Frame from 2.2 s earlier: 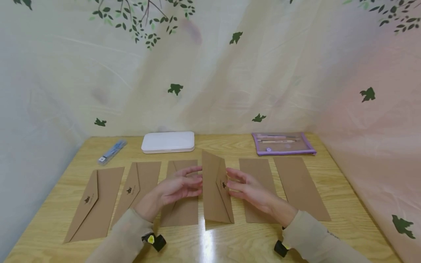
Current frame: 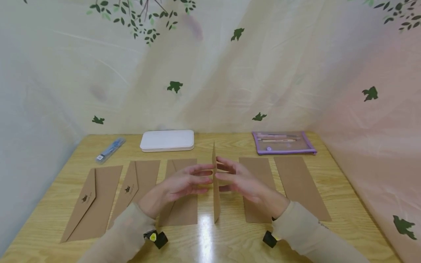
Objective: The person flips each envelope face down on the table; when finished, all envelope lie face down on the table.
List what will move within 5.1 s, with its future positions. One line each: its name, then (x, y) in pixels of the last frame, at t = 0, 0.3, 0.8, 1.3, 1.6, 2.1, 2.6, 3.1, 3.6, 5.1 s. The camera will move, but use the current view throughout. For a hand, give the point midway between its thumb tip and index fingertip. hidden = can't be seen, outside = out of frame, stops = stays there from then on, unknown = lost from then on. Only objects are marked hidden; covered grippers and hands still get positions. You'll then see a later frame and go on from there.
left hand: (213, 173) (213, 173) (212, 175) (209, 175) (208, 175) (208, 177) (209, 181) (210, 181) (209, 181) (164, 168)
right hand: (216, 166) (218, 166) (219, 166) (223, 168) (227, 169) (232, 172) (235, 176) (235, 179) (235, 179) (197, 163)

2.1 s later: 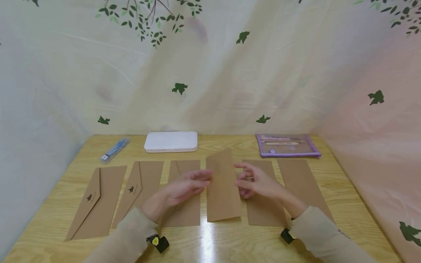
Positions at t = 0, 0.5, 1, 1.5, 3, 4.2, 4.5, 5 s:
left hand: (211, 178) (213, 182) (213, 183) (213, 182) (168, 168) (168, 178) stops
right hand: (236, 174) (239, 178) (238, 180) (238, 181) (201, 164) (194, 170) (194, 171) (197, 173)

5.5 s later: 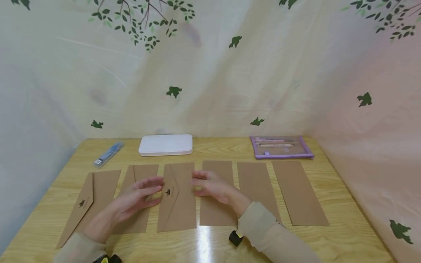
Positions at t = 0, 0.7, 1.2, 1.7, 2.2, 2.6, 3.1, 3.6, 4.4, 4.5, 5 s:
left hand: (162, 182) (162, 181) (162, 179) (162, 177) (159, 174) (158, 174) (159, 174) (160, 173) (167, 171) (168, 172) (172, 175)
right hand: (192, 178) (192, 177) (192, 177) (192, 176) (190, 176) (188, 176) (185, 176) (183, 176) (174, 177) stops

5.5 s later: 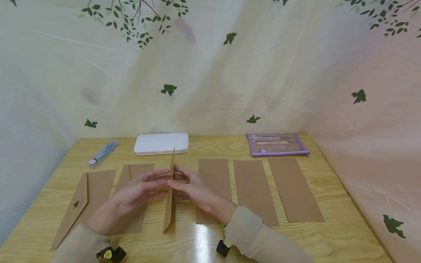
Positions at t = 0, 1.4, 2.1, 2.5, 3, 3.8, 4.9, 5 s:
left hand: (167, 177) (154, 183) (153, 183) (154, 182) (155, 180) (128, 173) (120, 178) (120, 178)
right hand: (171, 173) (185, 179) (184, 181) (184, 180) (185, 177) (164, 173) (144, 183) (145, 183)

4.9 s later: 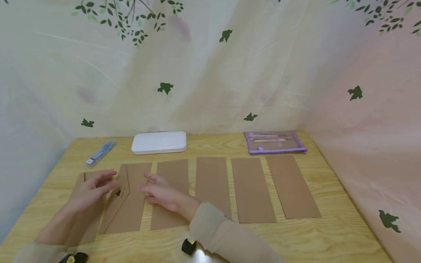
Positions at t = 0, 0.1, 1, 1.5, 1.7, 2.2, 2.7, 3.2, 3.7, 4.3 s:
left hand: (118, 177) (118, 177) (119, 178) (117, 178) (116, 177) (114, 177) (112, 178) (110, 177) (108, 179) (114, 177)
right hand: (141, 182) (142, 181) (146, 179) (145, 181) (144, 181) (143, 182) (146, 180) (144, 180) (141, 179) (135, 188)

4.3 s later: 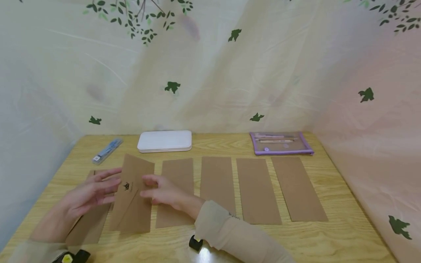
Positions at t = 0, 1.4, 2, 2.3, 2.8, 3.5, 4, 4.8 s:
left hand: (121, 175) (131, 178) (134, 180) (134, 180) (127, 179) (120, 180) (119, 182) (101, 174)
right hand: (141, 186) (136, 180) (139, 179) (143, 178) (152, 179) (154, 186) (153, 189) (138, 180)

